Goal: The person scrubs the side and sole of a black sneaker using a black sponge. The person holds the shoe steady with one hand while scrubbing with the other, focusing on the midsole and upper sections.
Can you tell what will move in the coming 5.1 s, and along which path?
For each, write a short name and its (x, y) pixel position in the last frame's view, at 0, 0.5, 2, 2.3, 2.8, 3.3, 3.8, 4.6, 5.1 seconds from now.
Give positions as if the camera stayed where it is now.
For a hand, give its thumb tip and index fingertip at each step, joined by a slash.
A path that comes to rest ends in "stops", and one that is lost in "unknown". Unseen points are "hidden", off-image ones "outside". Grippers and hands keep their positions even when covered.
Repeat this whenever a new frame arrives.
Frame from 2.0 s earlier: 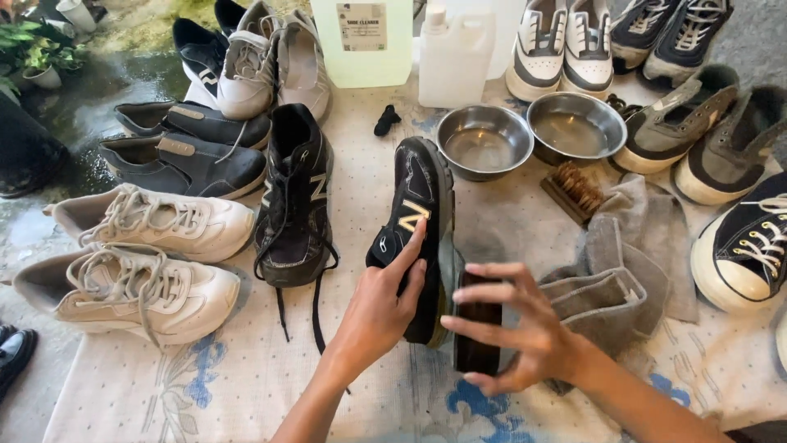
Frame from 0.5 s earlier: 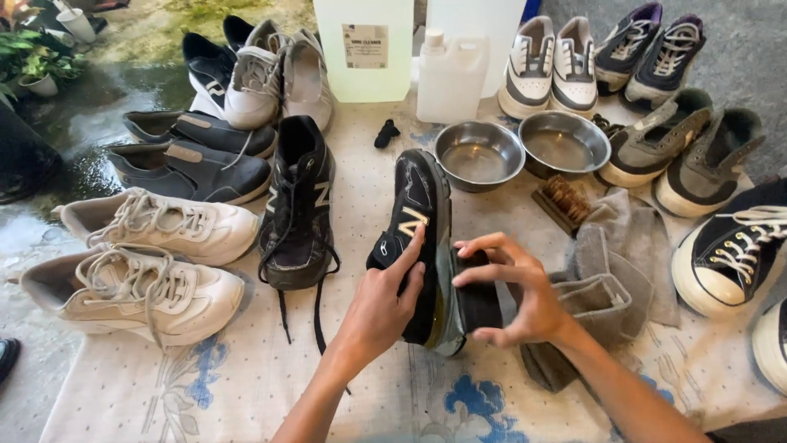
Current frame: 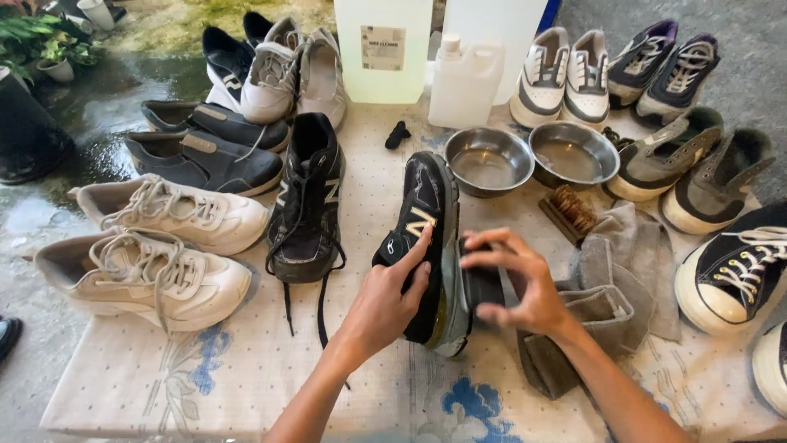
black sponge: (483, 281) (481, 271) (481, 281) (481, 269) (474, 267) (473, 299) (452, 343) (465, 282) (457, 311)
left hand: (421, 268)/(433, 229) (432, 271)/(433, 226) (433, 280)/(423, 225) (434, 282)/(425, 225) (431, 279)/(424, 227) (428, 276)/(422, 230) (426, 273)/(422, 226) (419, 275)/(428, 233) (418, 275)/(427, 232)
right hand: (469, 316)/(463, 266) (465, 305)/(460, 255) (474, 321)/(466, 273) (473, 305)/(468, 265) (464, 306)/(459, 263) (463, 351)/(449, 317) (454, 397)/(432, 352) (454, 334)/(443, 286) (457, 361)/(431, 319)

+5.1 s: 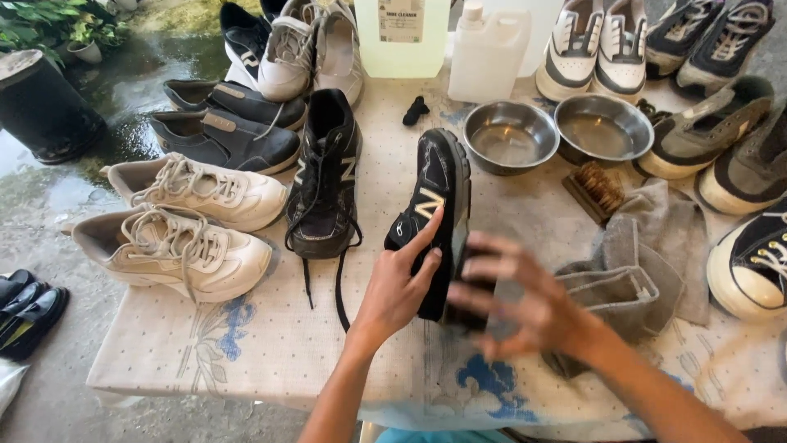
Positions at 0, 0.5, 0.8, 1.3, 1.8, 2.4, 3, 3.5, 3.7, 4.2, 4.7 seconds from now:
black sponge: (472, 290) (474, 272) (473, 267) (485, 241) (485, 225) (484, 225) (486, 220) (493, 211) (501, 202) (498, 207) (494, 213)
right hand: (471, 339)/(445, 298) (468, 319)/(451, 278) (473, 311)/(453, 271) (477, 279)/(469, 237) (472, 255)/(472, 216) (466, 255)/(465, 219) (470, 249)/(467, 215) (475, 238)/(475, 205) (480, 226)/(484, 193) (479, 235)/(475, 201) (483, 241)/(478, 206)

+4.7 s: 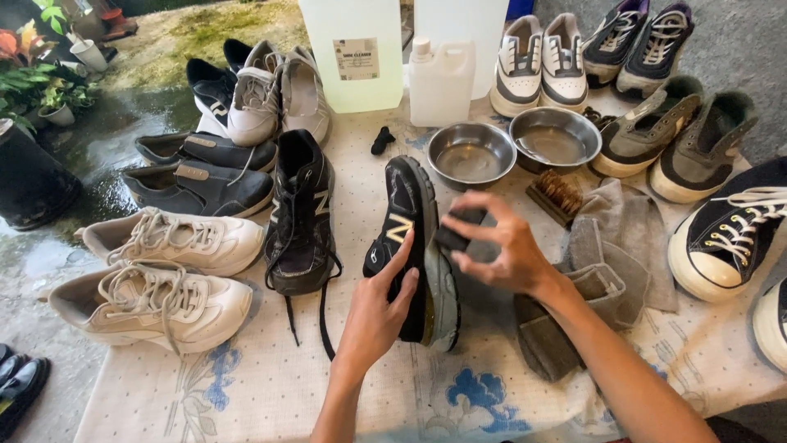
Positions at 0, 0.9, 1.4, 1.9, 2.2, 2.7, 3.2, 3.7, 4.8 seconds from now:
black sponge: (460, 228) (450, 240) (454, 231) (459, 227) (457, 233) (458, 224) (459, 231) (457, 240) (456, 232)
right hand: (454, 256)/(445, 223) (443, 273)/(435, 240) (445, 261)/(439, 230) (447, 254)/(443, 222) (449, 260)/(441, 232) (449, 247)/(446, 218) (455, 259)/(445, 229) (460, 269)/(445, 241) (450, 260)/(442, 230)

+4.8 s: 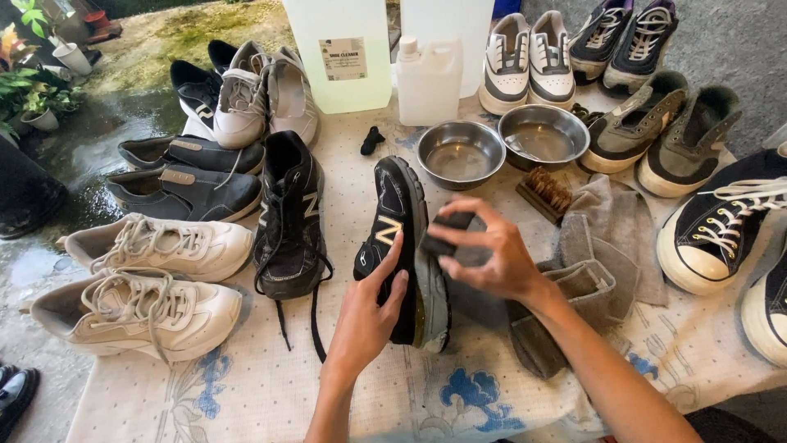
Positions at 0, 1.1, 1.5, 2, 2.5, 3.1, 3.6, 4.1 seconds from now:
black sponge: (446, 231) (449, 233) (464, 232) (449, 233) (448, 255) (444, 298) (445, 277) (448, 245)
right hand: (441, 259)/(433, 230) (449, 262)/(438, 235) (468, 261)/(456, 231) (442, 262)/(436, 232) (454, 291)/(439, 264) (447, 343)/(426, 318) (445, 325)/(424, 296) (445, 274)/(435, 249)

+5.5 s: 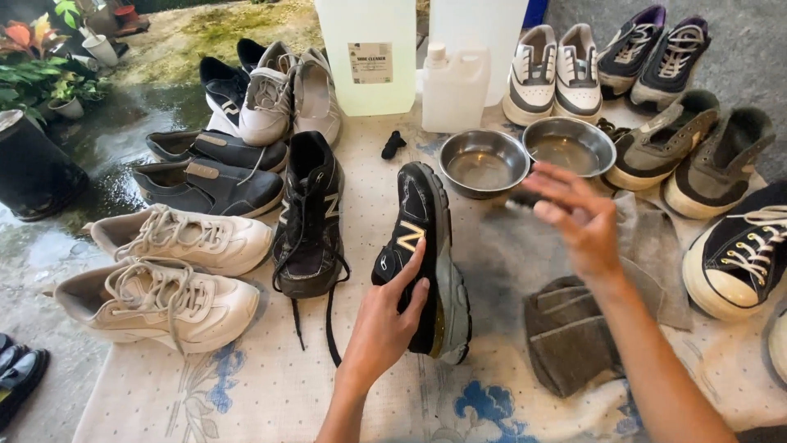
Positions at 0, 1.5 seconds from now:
black sponge: (531, 198) (485, 173)
right hand: (535, 201)/(530, 180) (612, 287)/(640, 266)

